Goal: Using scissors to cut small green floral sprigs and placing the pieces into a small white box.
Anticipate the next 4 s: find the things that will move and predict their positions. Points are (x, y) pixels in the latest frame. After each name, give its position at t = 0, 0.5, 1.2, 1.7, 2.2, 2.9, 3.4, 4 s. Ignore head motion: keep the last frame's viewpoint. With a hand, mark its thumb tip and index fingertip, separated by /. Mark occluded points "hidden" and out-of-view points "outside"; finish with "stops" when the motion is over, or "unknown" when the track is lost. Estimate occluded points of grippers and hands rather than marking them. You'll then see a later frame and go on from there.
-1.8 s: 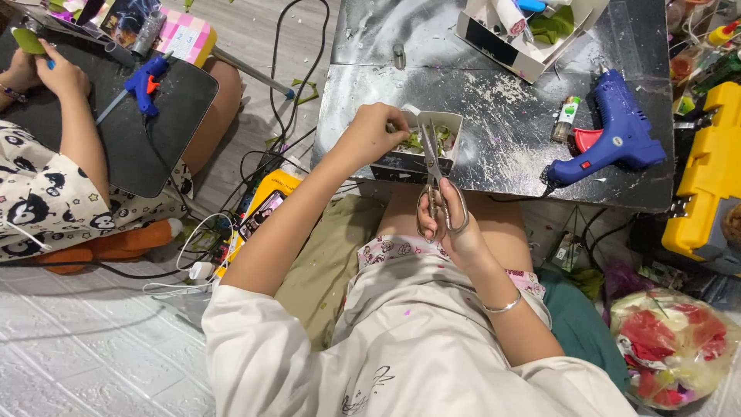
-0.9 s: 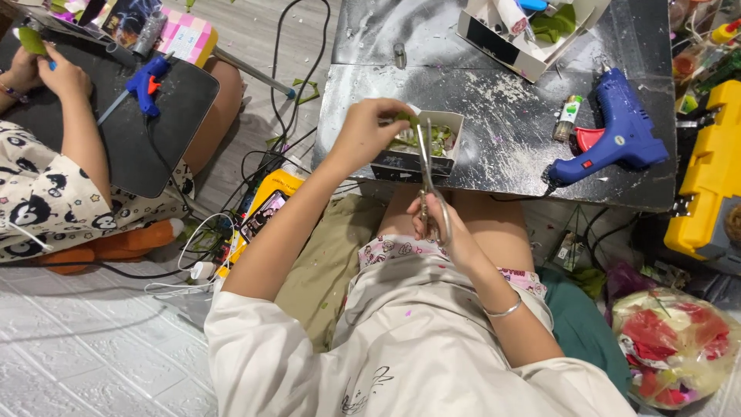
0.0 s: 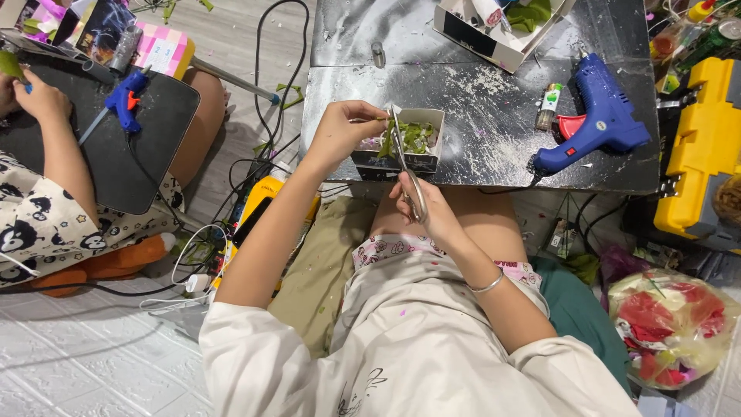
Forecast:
metal scissors: (405, 171) (408, 167) (413, 167) (415, 167) (416, 167) (420, 164) (416, 167) (416, 171)
left hand: (387, 127)/(385, 116) (406, 144)/(383, 94) (385, 130)/(392, 109) (398, 127)/(400, 113) (400, 135)/(403, 127) (391, 135)/(394, 121) (384, 127)/(382, 118) (390, 132)/(397, 126)
right hand: (406, 174)/(392, 195) (407, 168)/(394, 190) (410, 170)/(402, 191) (413, 171)/(403, 192) (418, 168)/(403, 193) (425, 169)/(406, 191) (418, 178)/(404, 193) (414, 179)/(409, 202)

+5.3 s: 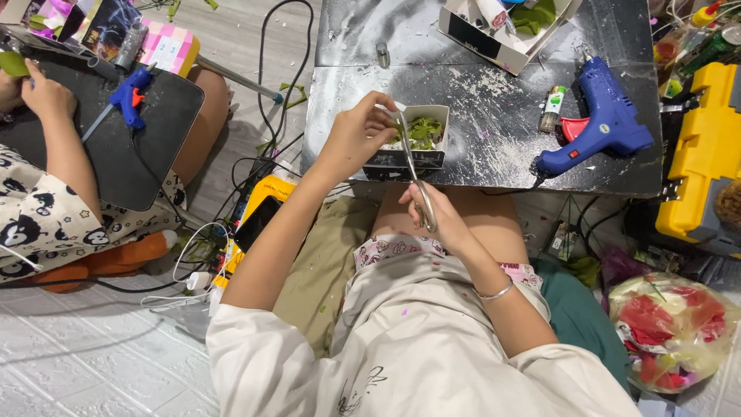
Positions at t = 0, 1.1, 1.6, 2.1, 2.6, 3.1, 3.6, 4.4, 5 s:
metal scissors: (413, 175) (447, 166) (417, 177) (420, 177) (424, 175) (460, 163) (457, 162) (409, 180) (411, 179)
white paper scrap: hidden hidden hidden hidden hidden hidden hidden (392, 117) (403, 128)
left hand: (393, 132)/(394, 108) (380, 127)/(397, 119) (382, 123)/(388, 119) (402, 128)/(404, 132) (389, 122)/(393, 123) (381, 118)/(388, 113) (363, 130)/(366, 126) (390, 128)/(387, 107) (398, 143)/(396, 130)
right hand: (416, 188)/(403, 201) (443, 171)/(431, 193) (418, 192)/(406, 201) (424, 189)/(405, 207) (423, 186)/(416, 209) (458, 165)/(440, 188) (454, 166)/(436, 188) (407, 199)/(400, 202) (404, 192)/(403, 200)

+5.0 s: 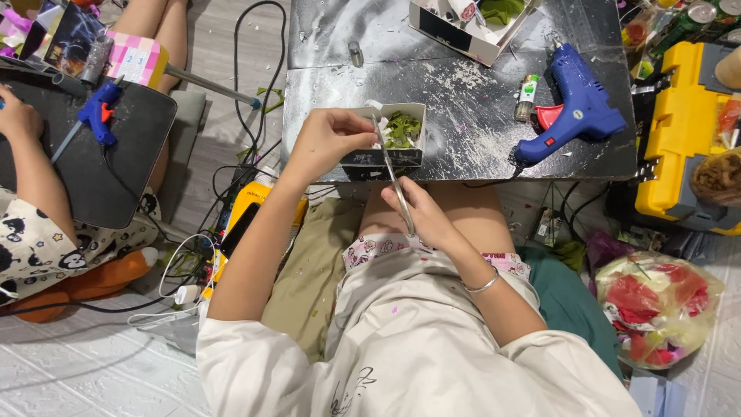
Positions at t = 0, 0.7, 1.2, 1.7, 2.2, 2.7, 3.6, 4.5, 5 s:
white paper scrap: (380, 127) (381, 128) (384, 132) (387, 123) (383, 99) (384, 124) (389, 132) (389, 138) (383, 132)
left hand: (375, 144)/(373, 130) (376, 144)/(374, 128) (377, 148)/(376, 133) (389, 113)/(380, 101) (379, 92)/(380, 89) (375, 124)/(373, 120) (378, 136)/(382, 130) (379, 146)/(385, 140) (377, 135)/(378, 128)
right hand: (386, 192)/(387, 200) (393, 187)/(388, 206) (399, 184)/(391, 209) (395, 187)/(395, 207) (397, 185)/(399, 201) (395, 182)/(390, 194) (395, 172)/(391, 196) (389, 166)/(379, 195) (388, 175)/(388, 201)

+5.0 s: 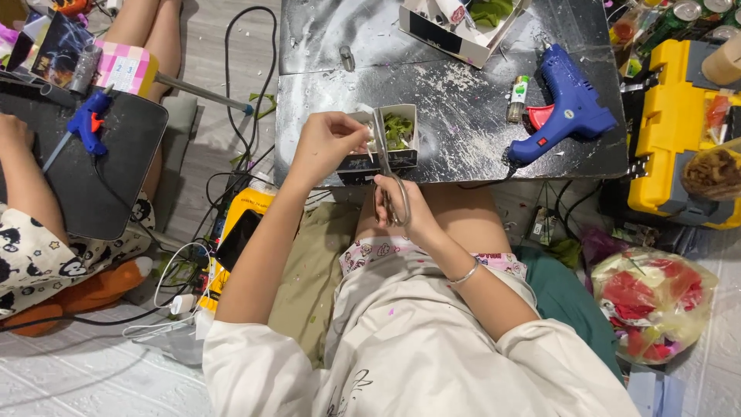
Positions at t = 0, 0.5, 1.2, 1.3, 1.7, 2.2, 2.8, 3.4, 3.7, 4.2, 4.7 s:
metal scissors: (387, 171) (569, 173) (631, 195) (635, 204) (630, 249) (632, 261) (448, 251) (449, 252) stops
black paint-stained lap table: (447, 73) (447, 73) (433, 92) (428, 101) (410, 150) (403, 151) stops
small metal cylinder: (346, 58) (346, 58) (346, 58) (346, 58) (346, 58) (346, 58) (346, 58) (346, 58) (346, 58) (320, 142) (390, 102)
left hand: (364, 137)/(366, 131) (279, 142)/(250, 130) (265, 178)/(280, 191) (261, 190)/(275, 206) (241, 242)/(256, 257) (292, 260)/(254, 212) (312, 208)/(317, 202) (320, 208)/(322, 202) (294, 151)/(319, 125) (322, 152)/(325, 142) (407, 117)/(407, 95)
right hand: (377, 176)/(378, 202) (544, 160)/(566, 160) (602, 190)/(621, 200) (600, 202)/(621, 210) (591, 263)/(603, 266) (635, 238)/(638, 244) (456, 257)/(458, 264) (460, 262)/(459, 262) (458, 264)/(457, 265) (458, 266)/(459, 267) (462, 281)/(465, 268)

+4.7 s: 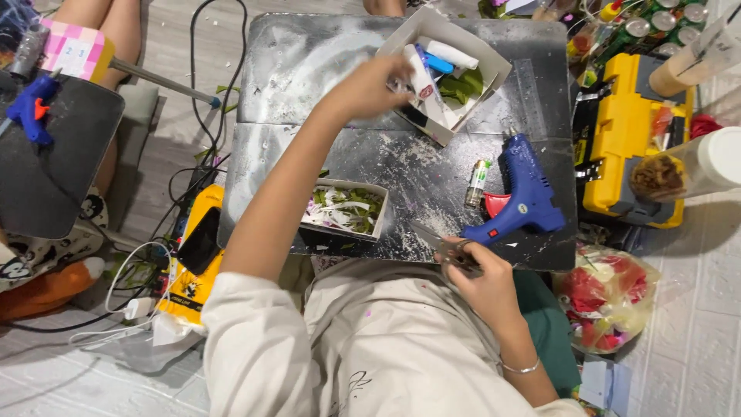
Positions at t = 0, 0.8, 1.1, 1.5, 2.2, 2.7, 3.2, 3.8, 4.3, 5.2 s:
metal scissors: (447, 249) (387, 184) (394, 188) (406, 196) (402, 197) (412, 210) (397, 267) (389, 304) (386, 331) (406, 295)
small white box of clippings: (344, 210) (322, 173) (331, 186) (350, 212) (326, 217) stops
white paper roll: (452, 54) (452, 54) (452, 54) (435, 47) (278, 240) (322, 236) (322, 250) (297, 256) (285, 229) (313, 262)
left hand: (410, 98)/(412, 73) (326, 201)/(287, 150) (330, 219)/(303, 172) (350, 244)/(322, 173) (283, 247)/(287, 224) (320, 245)/(313, 207) (330, 265)/(320, 235) (281, 264)/(258, 226) (308, 262)/(287, 265) (318, 273)/(319, 253)
right hand: (450, 267)/(454, 256) (407, 200)/(412, 186) (425, 189)/(439, 202) (461, 58)/(460, 50) (423, 226)/(432, 203) (422, 236)/(429, 219) (388, 321)/(406, 257) (409, 334)/(375, 308) (431, 344)/(377, 363) (421, 336)/(430, 272)

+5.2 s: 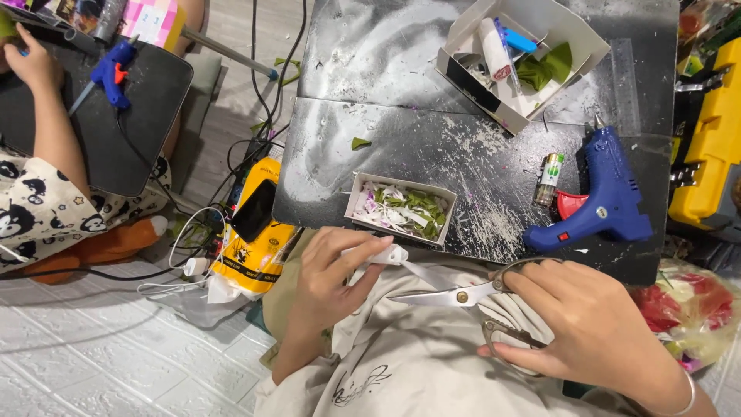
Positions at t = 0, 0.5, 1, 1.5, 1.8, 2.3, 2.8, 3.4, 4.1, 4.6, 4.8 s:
metal scissors: (475, 299) (495, 295) (509, 291) (472, 306) (459, 306) (459, 312) (450, 310) (452, 314) (444, 317) (446, 319) (446, 309)
white paper roll: (382, 253) (422, 275) (379, 239) (365, 225) (365, 224) (381, 222) (384, 225) (384, 229) (376, 240) (395, 234) (394, 230)
left hand: (382, 263)/(388, 244) (407, 289)/(414, 266) (378, 291)/(376, 177) (398, 267)/(400, 232) (399, 276)/(400, 231) (411, 281)/(414, 238) (410, 283)/(417, 240) (408, 287)/(420, 232) (394, 278)/(406, 249) (410, 279)/(422, 250) (401, 258)/(417, 227)
right hand: (487, 345)/(506, 279) (533, 334)/(517, 293) (547, 311)/(495, 314) (491, 335)/(462, 323) (466, 337)/(462, 332) (468, 337)/(442, 330) (450, 338)/(446, 336) (458, 342)/(438, 338) (455, 353)/(432, 337) (448, 348)/(438, 346) (444, 340)/(453, 344)

